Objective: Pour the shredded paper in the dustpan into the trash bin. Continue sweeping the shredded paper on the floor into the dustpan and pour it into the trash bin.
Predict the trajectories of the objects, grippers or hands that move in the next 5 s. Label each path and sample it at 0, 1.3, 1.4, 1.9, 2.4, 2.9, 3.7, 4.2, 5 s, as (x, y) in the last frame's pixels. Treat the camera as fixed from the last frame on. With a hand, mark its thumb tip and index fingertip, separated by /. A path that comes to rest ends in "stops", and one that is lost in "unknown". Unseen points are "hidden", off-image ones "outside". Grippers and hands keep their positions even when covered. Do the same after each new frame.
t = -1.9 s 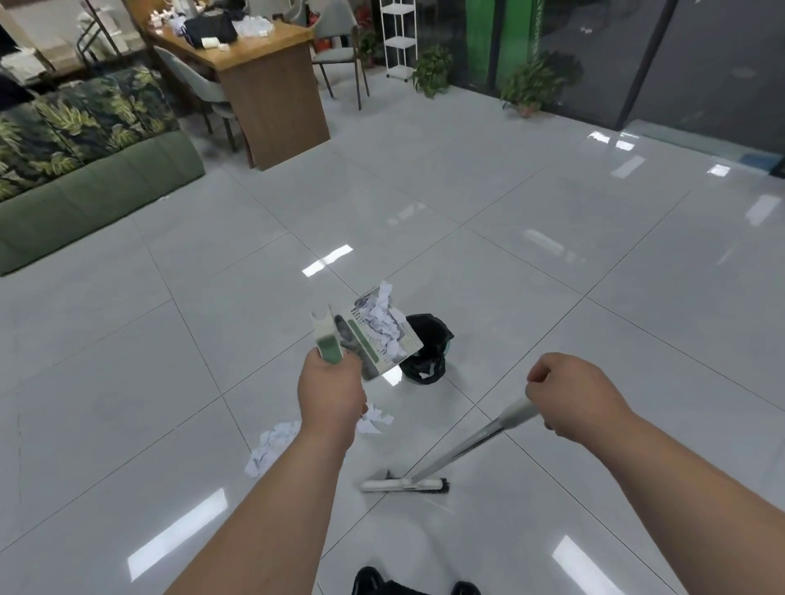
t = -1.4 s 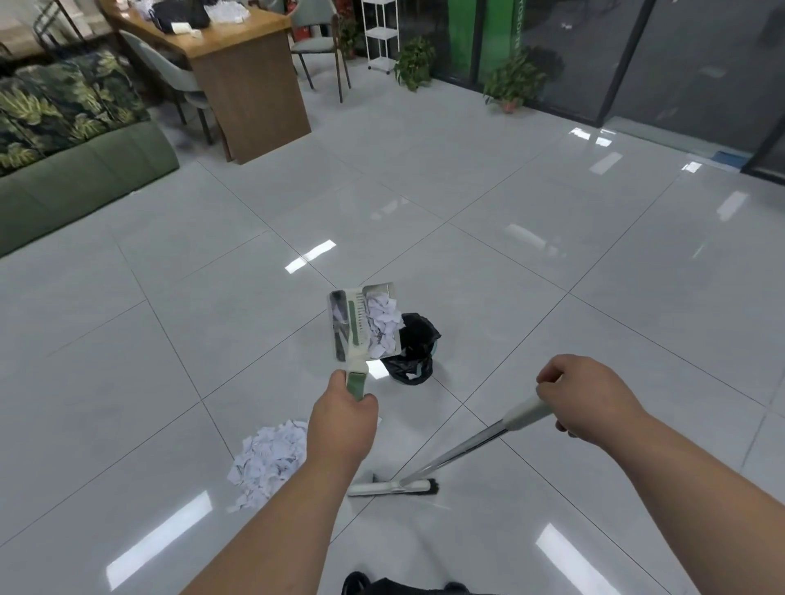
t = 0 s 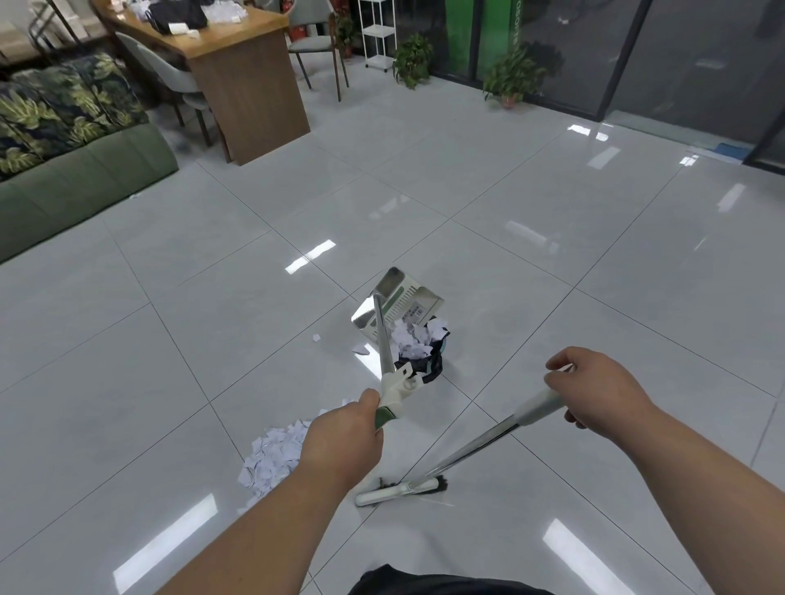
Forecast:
long-handled white and green dustpan: (390, 307) (264, 373) (248, 399) (107, 584) outside outside outside outside (216, 489)
white broom with metal handle: (471, 448) (437, 424) (423, 417) (278, 450) (186, 525) (217, 504) (211, 559) (241, 525) (404, 492)
shredded white paper: (275, 456) (275, 456) (275, 456) (275, 456) (213, 513) (204, 547) (175, 565) (168, 569) (273, 441)
left hand: (373, 420)/(367, 413) (200, 512)/(195, 513) (181, 540)/(178, 539) outside outside outside (102, 589)/(100, 586) outside (151, 515)/(133, 516)
right hand: (557, 377)/(546, 371) (531, 426)/(530, 420) (502, 429)/(503, 423) (342, 467)/(336, 469) (262, 506)/(257, 495) (301, 511)/(290, 501) (280, 589)/(279, 588) (314, 560)/(327, 555) (488, 470)/(489, 471)

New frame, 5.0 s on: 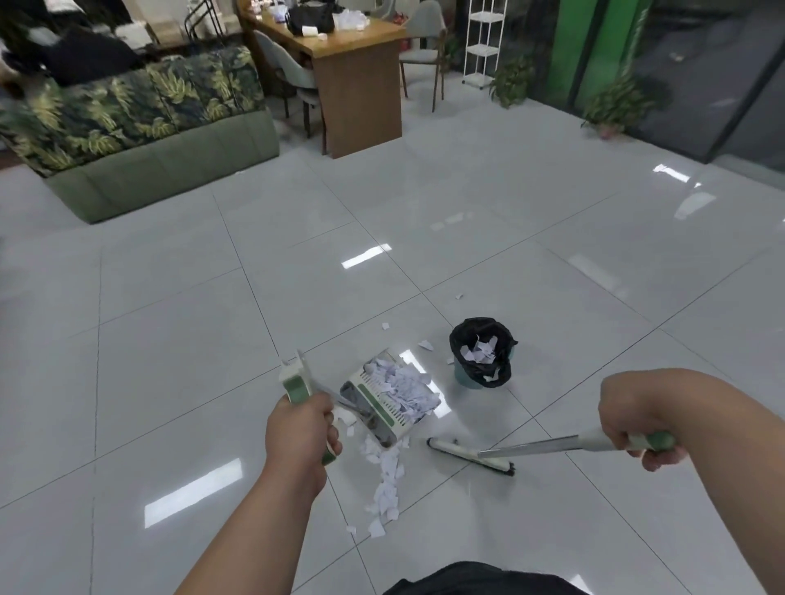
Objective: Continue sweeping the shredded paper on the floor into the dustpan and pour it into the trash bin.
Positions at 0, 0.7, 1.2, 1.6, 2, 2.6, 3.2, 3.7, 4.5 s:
long-handled white and green dustpan: (378, 405) (508, 306) (536, 294) (532, 291) (536, 293) (544, 299) (549, 293) (537, 293) (471, 300)
white broom with metal handle: (540, 447) (627, 435) (644, 431) (641, 434) (645, 439) (647, 443) (651, 450) (643, 451) (627, 432)
shredded white paper: (402, 386) (499, 314) (525, 312) (527, 320) (528, 327) (544, 327) (550, 326) (540, 333) (540, 333)
left hand: (325, 412)/(318, 407) (496, 340)/(498, 336) (517, 378)/(518, 371) (521, 389)/(518, 380) (536, 405)/(527, 394) (559, 442)/(558, 438) (543, 432)/(537, 433) (527, 444)/(524, 442) (456, 418)/(450, 438)
right hand: (637, 439)/(633, 442) (744, 454)/(730, 455) (771, 455)/(746, 453) (764, 446)/(734, 441) (770, 451)/(734, 443) (766, 453)/(732, 444) (766, 459)/(730, 450) (754, 456)/(719, 447) (743, 447)/(734, 452)

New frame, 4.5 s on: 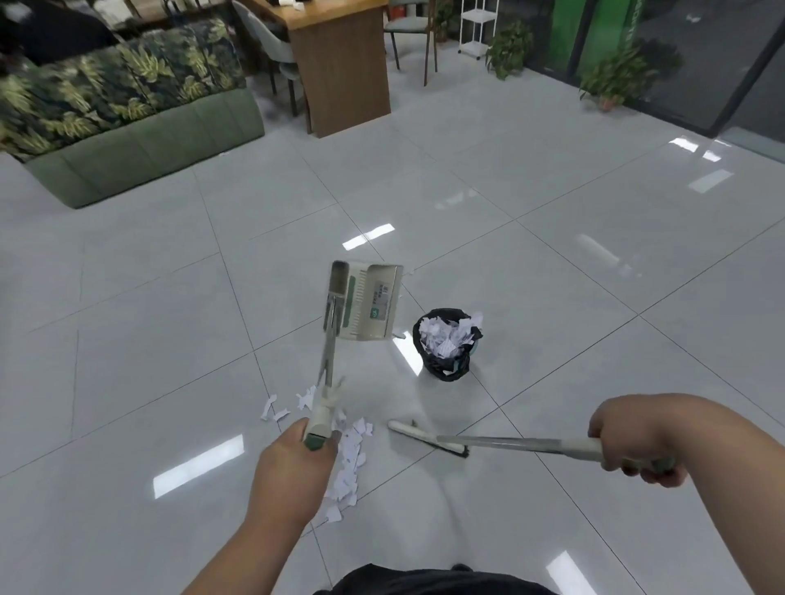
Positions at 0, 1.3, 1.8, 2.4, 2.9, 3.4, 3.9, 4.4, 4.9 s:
long-handled white and green dustpan: (358, 303) (114, 574) outside outside outside (216, 551) (176, 512) (169, 508) (226, 431)
white broom with metal handle: (518, 444) (252, 445) (354, 471) (378, 542) (399, 468) (370, 416) (293, 415) (314, 409) (335, 334)
shredded white paper: (448, 335) (260, 480) (319, 521) (329, 528) (338, 492) (315, 423) (285, 399) (281, 402) (379, 394)
left hand: (330, 429)/(316, 451) outside outside outside outside (160, 574)/(158, 585) (124, 534)/(123, 539) (133, 519)/(132, 524) (186, 440)/(183, 446)
right hand: (625, 468)/(620, 470) (315, 459)/(313, 446) (439, 445)/(431, 450) (441, 487)/(445, 485) (473, 434)/(480, 434) (438, 408)/(443, 405) (346, 423)/(355, 419) (359, 430)/(363, 436) (376, 363)/(383, 361)

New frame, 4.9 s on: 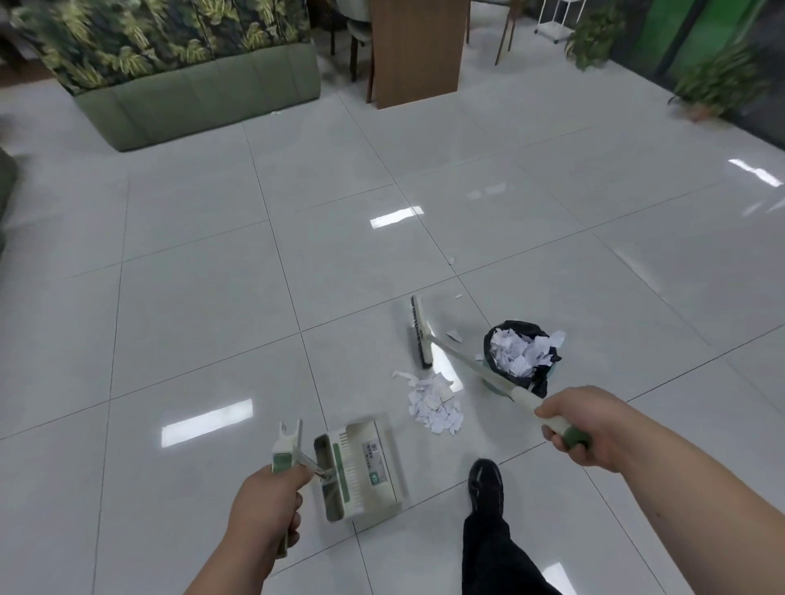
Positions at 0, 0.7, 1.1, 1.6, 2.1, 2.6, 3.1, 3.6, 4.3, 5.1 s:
long-handled white and green dustpan: (351, 471) (408, 332) (392, 353) (323, 413) (324, 410) (318, 418) (311, 414) (408, 366) (618, 349) (659, 352)
white broom with metal handle: (481, 369) (497, 236) (494, 282) (474, 365) (444, 417) (406, 407) (449, 402) (568, 449) (749, 535) (783, 566)
shredded white paper: (434, 404) (434, 404) (434, 404) (434, 404) (378, 377) (311, 401) (322, 413) (416, 369) (635, 362) (671, 367)
left hand: (307, 476)/(303, 483) (363, 356)/(357, 361) (343, 356)/(341, 360) (299, 398)/(292, 400) (311, 405)/(303, 406) (309, 402)/(307, 403) (283, 418)/(274, 418) (363, 366)/(356, 364) (580, 387)/(580, 385) (584, 453)/(587, 462)
right hand: (543, 420)/(546, 416) (523, 263)/(523, 267) (538, 311)/(544, 317) (589, 417)/(582, 427) (499, 492)/(500, 497) (500, 435)/(502, 443) (525, 439)/(531, 440) (696, 471)/(676, 471) outside outside

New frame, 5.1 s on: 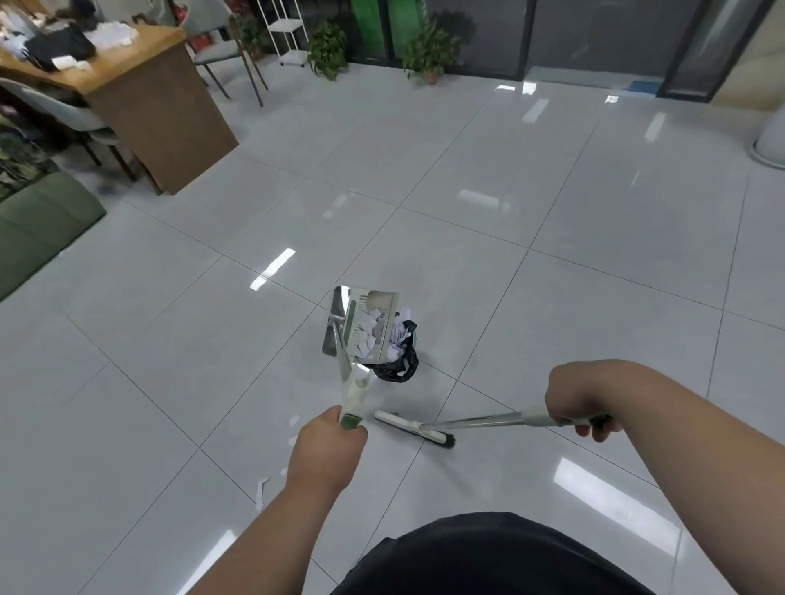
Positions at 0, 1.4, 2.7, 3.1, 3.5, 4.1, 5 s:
long-handled white and green dustpan: (357, 328) (337, 310) outside outside outside (122, 522) (244, 315)
white broom with metal handle: (481, 422) (481, 425) (202, 471) (106, 564) outside (191, 423) (293, 249)
shredded white paper: (370, 332) (386, 340) stops
left hand: (345, 434)/(344, 440) (313, 455)/(315, 469) outside outside outside (96, 551)/(86, 556) (214, 335)/(207, 335)
right hand: (573, 410)/(571, 416) (571, 423)/(576, 424) (242, 493)/(256, 478) (174, 553)/(158, 562) (110, 538)/(132, 522) (250, 421)/(262, 415) (327, 255)/(321, 256)

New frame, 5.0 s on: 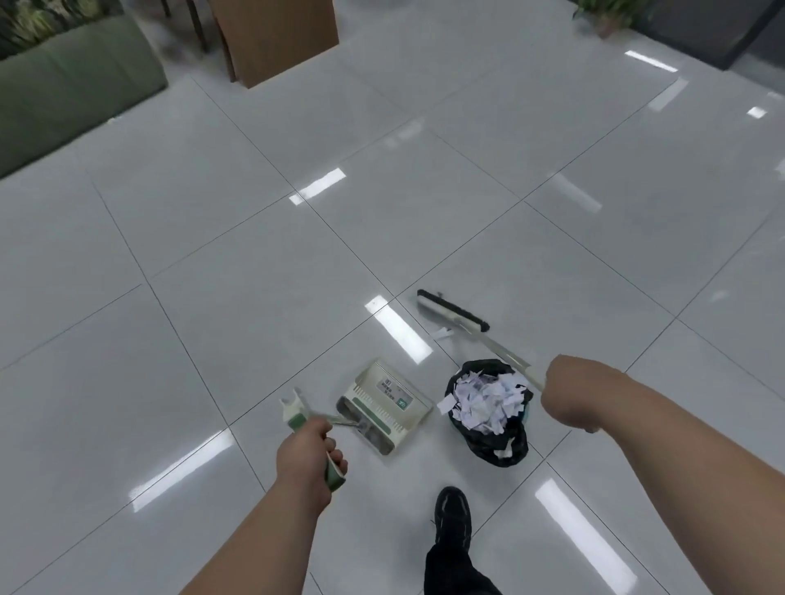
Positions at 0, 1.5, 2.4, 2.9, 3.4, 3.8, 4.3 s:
long-handled white and green dustpan: (380, 410) (302, 592) outside outside outside outside outside
white broom with metal handle: (498, 347) outside outside outside outside outside outside
left hand: (330, 431)/(323, 434) (221, 584)/outside outside outside outside outside outside
right hand: (570, 394)/(562, 397) outside outside outside outside outside outside

